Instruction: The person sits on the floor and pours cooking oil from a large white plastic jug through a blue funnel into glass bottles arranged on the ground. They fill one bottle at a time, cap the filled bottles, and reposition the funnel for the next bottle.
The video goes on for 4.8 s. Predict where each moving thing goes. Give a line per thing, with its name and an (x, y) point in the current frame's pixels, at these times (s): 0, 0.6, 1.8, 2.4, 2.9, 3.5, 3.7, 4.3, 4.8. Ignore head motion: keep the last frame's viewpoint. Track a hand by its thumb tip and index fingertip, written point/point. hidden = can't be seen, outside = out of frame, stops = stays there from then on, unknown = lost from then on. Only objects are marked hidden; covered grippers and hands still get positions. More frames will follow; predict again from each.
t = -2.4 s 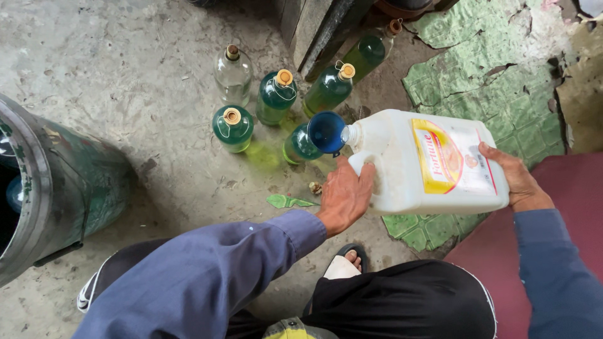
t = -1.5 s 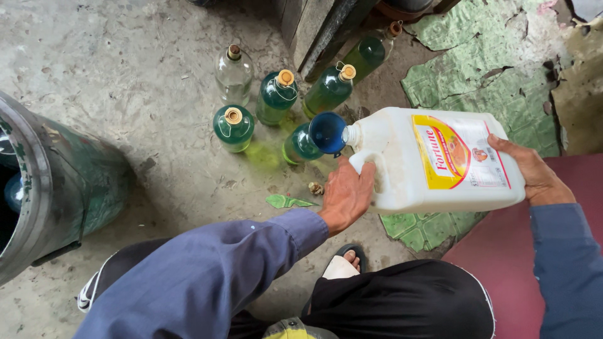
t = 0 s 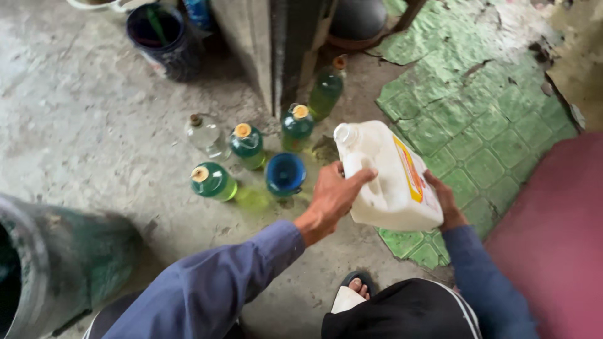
white plastic oil jug: (388, 177) (387, 143) stops
blue funnel: (285, 172) (285, 172) (282, 163) (261, 135) (247, 112) (238, 112) (246, 117) (260, 114) (256, 117)
glass bottle of green liquid: (284, 191) (284, 191) (284, 191) (284, 191) (284, 191) (282, 180) (276, 180) stops
brown cork stopper: hidden hidden (304, 165) hidden hidden (275, 171) stops
orange-brown cork stopper: (339, 62) (339, 62) (339, 62) (339, 62) (339, 62) (339, 62) (339, 62) (339, 62) (340, 105)
left hand: (372, 171)/(367, 171) (414, 149)/(387, 147) (283, 182)/(288, 145) (264, 158)/(265, 115) (260, 134)/(251, 91) (254, 134)/(241, 90) (260, 138)/(248, 96) (272, 137)/(263, 95) (269, 141)/(259, 98)
right hand: (426, 169)/(405, 170) (353, 226)/(357, 210) (310, 172)/(302, 161) (292, 178)/(288, 172) (288, 183)/(275, 156) (278, 202)/(284, 156) (271, 201)/(278, 156) (330, 75)/(344, 39) (332, 94)/(339, 84)

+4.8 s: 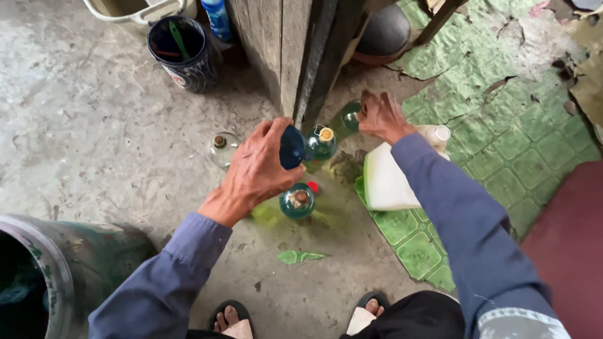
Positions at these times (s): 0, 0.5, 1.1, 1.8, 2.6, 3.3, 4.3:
blue funnel: (291, 148) (321, 161) (341, 215) (346, 212) (350, 212) (348, 209) (351, 161)
glass bottle of green liquid: (349, 120) (350, 177) (348, 185) (344, 184) (344, 184) (345, 183) (359, 197)
orange-brown cork stopper: (365, 127) (364, 167) (357, 182) (357, 182) (358, 183) hidden (375, 180)
left hand: (299, 168)/(290, 124) (327, 188)/(323, 139) (335, 230)/(345, 201) (343, 232)/(348, 190) (344, 225)/(347, 197) (341, 223)/(348, 195) (368, 181)/(359, 140)
right hand: (355, 113)/(363, 103) (357, 169)/(366, 160) (349, 187)/(355, 171) (349, 187)/(352, 178) (353, 189)/(359, 182) (353, 189)/(359, 182) (385, 189)/(376, 174)

